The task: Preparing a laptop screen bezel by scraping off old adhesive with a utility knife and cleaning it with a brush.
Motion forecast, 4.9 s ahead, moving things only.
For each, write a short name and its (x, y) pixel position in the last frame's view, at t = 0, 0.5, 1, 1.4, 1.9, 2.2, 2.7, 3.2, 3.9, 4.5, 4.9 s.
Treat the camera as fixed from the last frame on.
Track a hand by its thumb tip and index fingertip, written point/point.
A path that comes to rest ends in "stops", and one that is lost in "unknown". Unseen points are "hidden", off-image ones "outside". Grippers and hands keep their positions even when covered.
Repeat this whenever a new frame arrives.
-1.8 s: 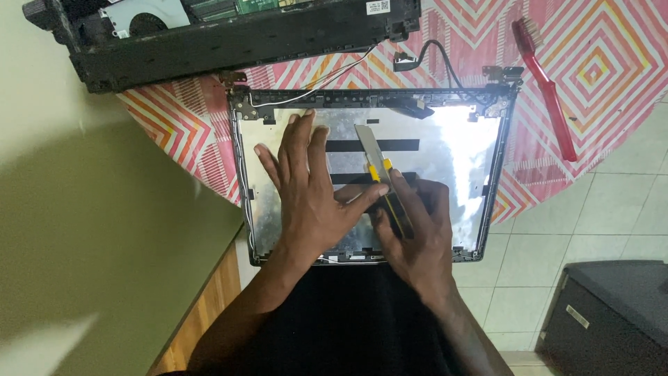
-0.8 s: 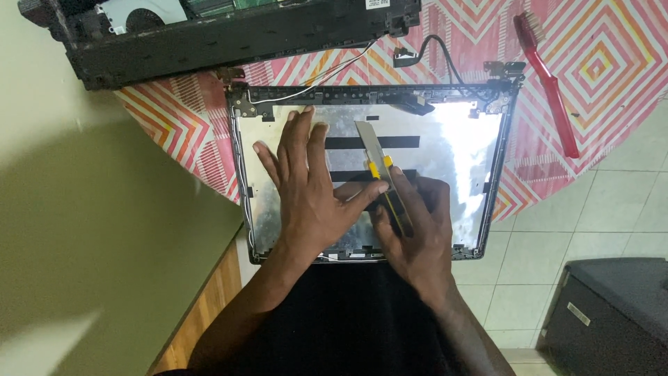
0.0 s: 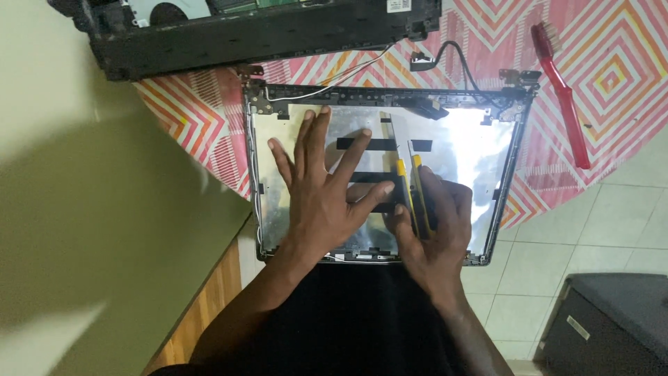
yellow and black utility knife: (411, 175) (346, 176) (331, 164) (331, 164) (331, 164) (331, 165) (333, 161) (336, 162) (357, 150) (316, 211) (313, 223)
left hand: (390, 185)/(370, 131) (268, 152)/(243, 126) (282, 130)/(238, 100) (283, 130)/(238, 100) (283, 130)/(239, 102) (283, 131)/(240, 102) (282, 131)/(240, 101) (283, 133)/(241, 108) (283, 125)/(240, 106) (261, 200)/(238, 182) (260, 197)/(243, 184)
right hand: (403, 210)/(428, 172) (349, 214)/(352, 174) (339, 197)/(334, 157) (340, 197)/(335, 158) (341, 198)/(336, 159) (340, 199)/(334, 163) (343, 196)/(339, 157) (343, 199)/(344, 156) (360, 186)/(372, 146) (325, 241)/(321, 207) (330, 251)/(315, 218)

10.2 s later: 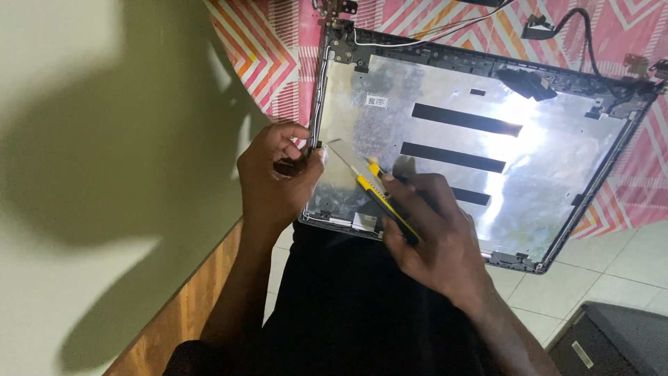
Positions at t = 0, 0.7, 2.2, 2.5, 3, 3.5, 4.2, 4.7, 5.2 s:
right hand: (389, 225)/(379, 187) (395, 216)/(375, 185) (376, 223)/(364, 180) (375, 223)/(363, 181) (377, 220)/(365, 178) (376, 221)/(364, 181) (378, 220)/(368, 176) (377, 219)/(365, 179) (374, 217)/(364, 180)

